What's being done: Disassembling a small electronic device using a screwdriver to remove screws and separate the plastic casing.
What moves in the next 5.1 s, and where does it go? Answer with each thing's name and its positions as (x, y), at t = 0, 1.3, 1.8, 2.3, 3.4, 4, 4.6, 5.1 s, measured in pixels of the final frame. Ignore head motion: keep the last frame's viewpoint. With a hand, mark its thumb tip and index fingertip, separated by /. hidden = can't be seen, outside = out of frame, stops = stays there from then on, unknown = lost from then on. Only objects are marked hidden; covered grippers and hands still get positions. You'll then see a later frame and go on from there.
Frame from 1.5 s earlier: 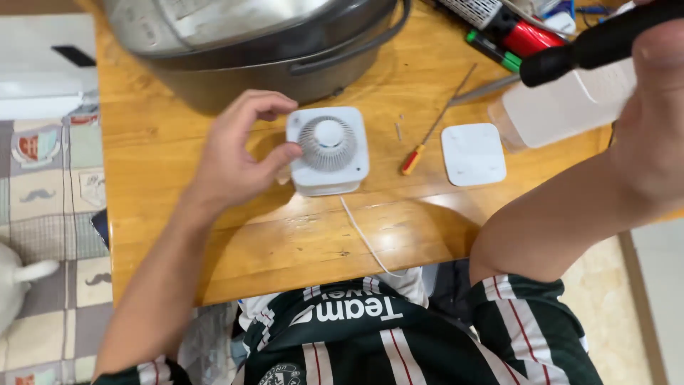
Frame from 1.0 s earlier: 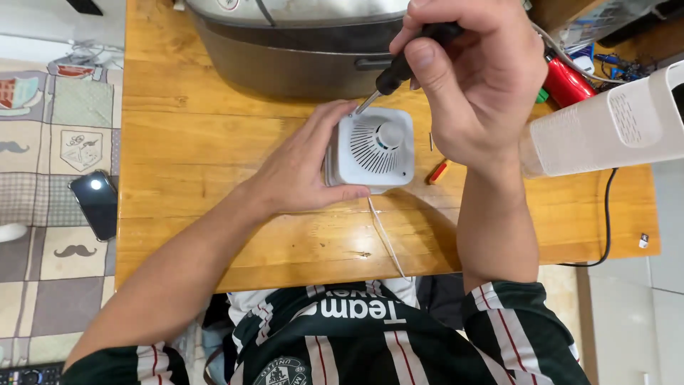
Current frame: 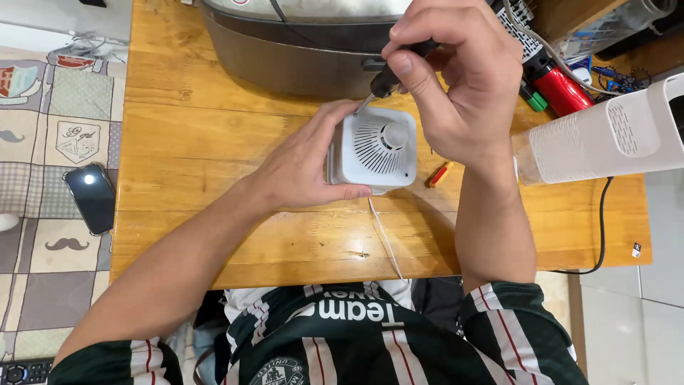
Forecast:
black-handled screwdriver: (389, 78) (394, 74) (399, 79) (399, 81) (399, 82) (394, 88) (405, 83) (393, 89)
white vented cover: (379, 148) (381, 147) (398, 137) (392, 149) (390, 155) stops
left hand: (369, 195)/(359, 104) (370, 197)/(361, 107) (371, 184)/(361, 108) (390, 198)/(371, 114) (381, 207)/(367, 116) (377, 206)/(369, 117) stops
right hand: (394, 46)/(400, 39) (392, 72)/(430, 32) (401, 63)/(435, 40) (374, 69)/(430, 48) (381, 81)/(416, 48) (386, 94)/(407, 55) (381, 102)/(423, 56) (389, 89)/(401, 50)

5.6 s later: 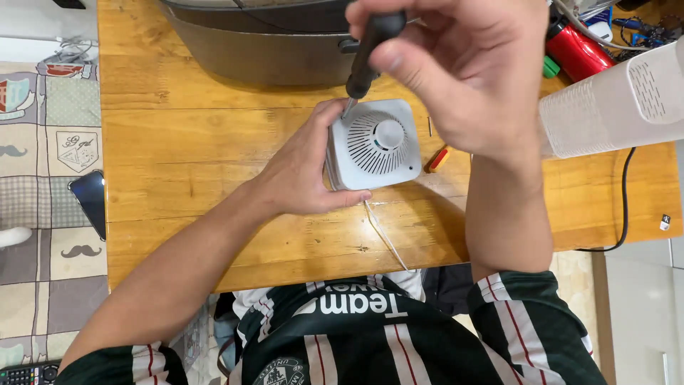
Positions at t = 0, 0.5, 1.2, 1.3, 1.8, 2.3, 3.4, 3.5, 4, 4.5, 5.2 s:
black-handled screwdriver: (366, 64) (384, 62) (372, 61) (370, 60) (366, 66) (367, 62) (389, 99) (389, 109) (381, 133) (529, 70) (495, 81)
white vented cover: (375, 144) (376, 145) (376, 143) (375, 145) (378, 146) (377, 142) (380, 152) (380, 152) (380, 152) (395, 139) (387, 132)
white plastic base housing: (358, 165) (359, 165) (359, 164) (359, 165) (366, 178) (366, 178) (366, 178) (366, 178) (366, 178) (369, 168) (395, 163)
long silver screw: hidden hidden hidden hidden hidden hidden hidden hidden hidden (458, 99) (442, 121)
left hand: (367, 196)/(347, 101) (366, 196)/(349, 100) (367, 197)/(347, 101) (368, 202)/(349, 102) (332, 125)/(343, 110) (336, 121)/(345, 111) (343, 131)/(335, 127) (344, 133)/(334, 133) (351, 144)/(348, 154) (388, 190)/(371, 139) (375, 185)/(347, 95)
right hand: (373, 48)/(370, 8) (350, 79)/(374, 26) (381, 47)/(375, 5) (373, 50)/(362, 7) (348, 79)/(349, 31) (350, 61)/(348, 25) (337, 131)/(358, 106) (341, 139)/(358, 121) (367, 152)/(363, 151) (489, 95)/(482, 86) (452, 110)/(469, 107)

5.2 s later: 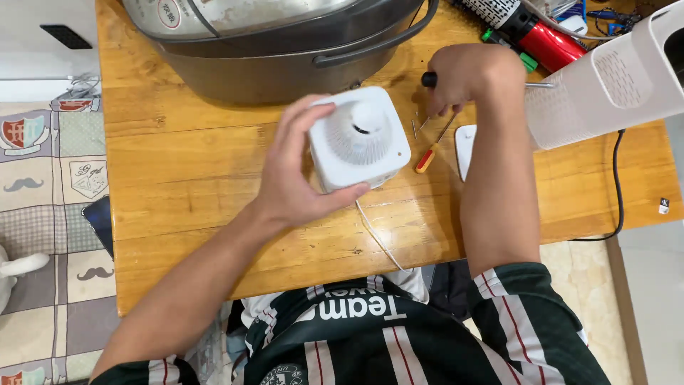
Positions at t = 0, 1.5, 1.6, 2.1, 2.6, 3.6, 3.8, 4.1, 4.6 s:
black-handled screwdriver: (470, 81) (409, 108) (411, 113) (408, 116) (410, 117) (462, 118) (460, 121) (463, 118) (474, 118)
white vented cover: (359, 137) (238, 128) (241, 162) (246, 154) stops
white plastic base housing: (361, 176) (361, 176) (361, 176) (361, 176) (358, 159) (348, 156) (345, 154) (343, 156) (348, 160)
black square fan: hidden (367, 130) (369, 133) (368, 134) (366, 134) (405, 142) (406, 145) (401, 137) (406, 144)
left hand: (357, 188)/(323, 106) (198, 147)/(236, 103) (221, 179)/(240, 131) (235, 207)/(242, 101) (377, 204)/(340, 112) (372, 196)/(344, 121) (371, 197)/(341, 121) (371, 203)/(330, 128) (372, 209)/(343, 131)
right hand: (433, 112)/(449, 108) (386, 147)/(371, 112) (386, 148)/(374, 114) (385, 152)/(369, 115) (381, 152)/(369, 116) (441, 170)/(451, 144) (447, 171)/(449, 147) (438, 167)/(449, 142) (448, 177)/(426, 121)

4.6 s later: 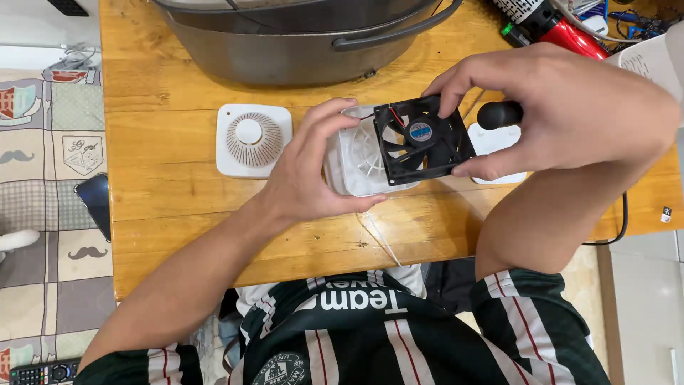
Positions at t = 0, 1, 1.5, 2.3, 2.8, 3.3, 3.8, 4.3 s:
black-handled screwdriver: (498, 114) (485, 125) (475, 116) (460, 133) (437, 130) (424, 130) (419, 124) (427, 113)
black square fan: (423, 138) (418, 143) (409, 131) (408, 157) (399, 153) (393, 151) (392, 148) (396, 137)
left hand: (382, 203)/(358, 121) (381, 201)/(359, 110) (381, 204)/(358, 112) (376, 196)/(363, 125) (375, 198)/(356, 129) (374, 199)/(349, 131) (381, 199)/(350, 132) (380, 199)/(348, 121)
right hand: (464, 175)/(446, 115) (453, 179)/(438, 120) (443, 169)/(433, 107) (450, 186)/(427, 136) (437, 178)/(414, 130) (427, 177)/(391, 126) (420, 165)/(378, 120) (432, 164)/(394, 107)

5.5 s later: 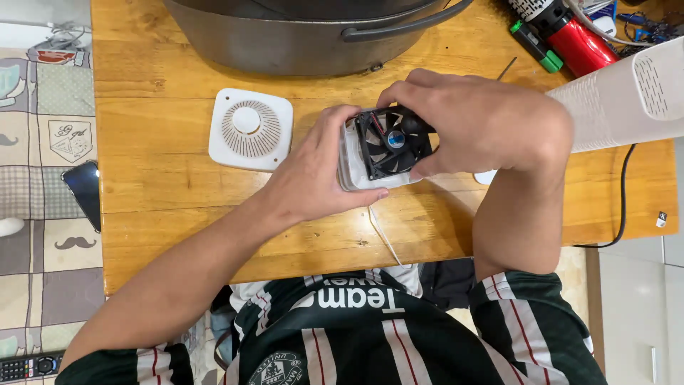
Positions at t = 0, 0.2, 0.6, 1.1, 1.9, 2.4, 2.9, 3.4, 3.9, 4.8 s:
black-handled screwdriver: hidden hidden hidden (427, 131) (434, 110) (425, 106) (488, 138) (522, 158) (440, 267) (490, 236)
white plastic base housing: (379, 151) (379, 153) (379, 160) (380, 176) (391, 158) (378, 153) (377, 148) (377, 148) (377, 148) (393, 162)
small green circuit board: hidden hidden hidden hidden (385, 235) (399, 219) (399, 219) (401, 211) (408, 205) (432, 164)
thin white cable: (383, 235) (383, 235) (383, 235) (383, 235) (383, 235) (383, 235) (383, 235) (383, 235) (410, 239) (463, 200)
left hand: (384, 198)/(360, 112) (386, 198)/(361, 110) (352, 162)/(352, 104) (342, 147)/(371, 123) (356, 152)/(362, 146) (343, 148)/(330, 129) (376, 210)/(372, 189) (393, 202)/(380, 207) (393, 190)/(392, 198) (383, 233)/(382, 150)
right hand: (417, 177)/(389, 117) (415, 178)/(388, 116) (412, 186)/(375, 110) (412, 182)/(383, 96) (407, 156)/(386, 87) (410, 131)/(401, 104) (454, 160)/(447, 114) (467, 186)/(472, 149) (411, 261)/(414, 257) (460, 206)/(460, 212)

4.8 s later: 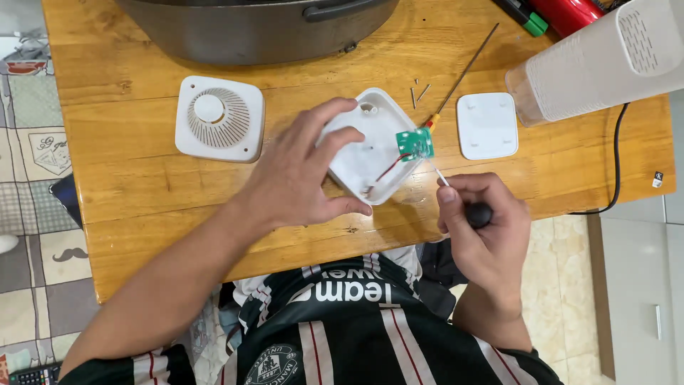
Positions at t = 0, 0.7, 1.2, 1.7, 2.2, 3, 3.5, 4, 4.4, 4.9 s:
black-handled screwdriver: (478, 214) (430, 227) (439, 234) (436, 233) (463, 222) (421, 59) (423, 62) (428, 63) (446, 52) (440, 136)
white plastic base housing: (373, 147) (395, 148) (398, 152) (400, 151) (400, 148) (395, 147) (397, 146) (399, 146) (397, 146) (386, 149)
small green circuit board: (415, 144) (397, 178) (387, 165) (390, 148) (393, 148) (385, 151) (388, 151) (390, 151) (387, 153) (384, 153)
thin white cable: (442, 180) (408, 206) (403, 200) (402, 197) (413, 208) stops
left hand: (371, 219)/(361, 134) (380, 195)/(386, 156) (392, 177)/(394, 152) (384, 164)/(396, 134) (381, 164)/(400, 141) (380, 165)/(388, 147) (381, 165)/(387, 152) (381, 166)/(388, 155) (380, 165)/(387, 155) (378, 170)/(382, 142)
right hand: (446, 186)/(447, 191) (397, 205)/(401, 202) (404, 216)/(416, 202) (404, 218)/(417, 214) (424, 201)/(431, 202) (423, 70)/(427, 77) (420, 72)/(431, 82) (423, 75)/(436, 83) (427, 73)/(421, 68) (391, 159)/(395, 155)

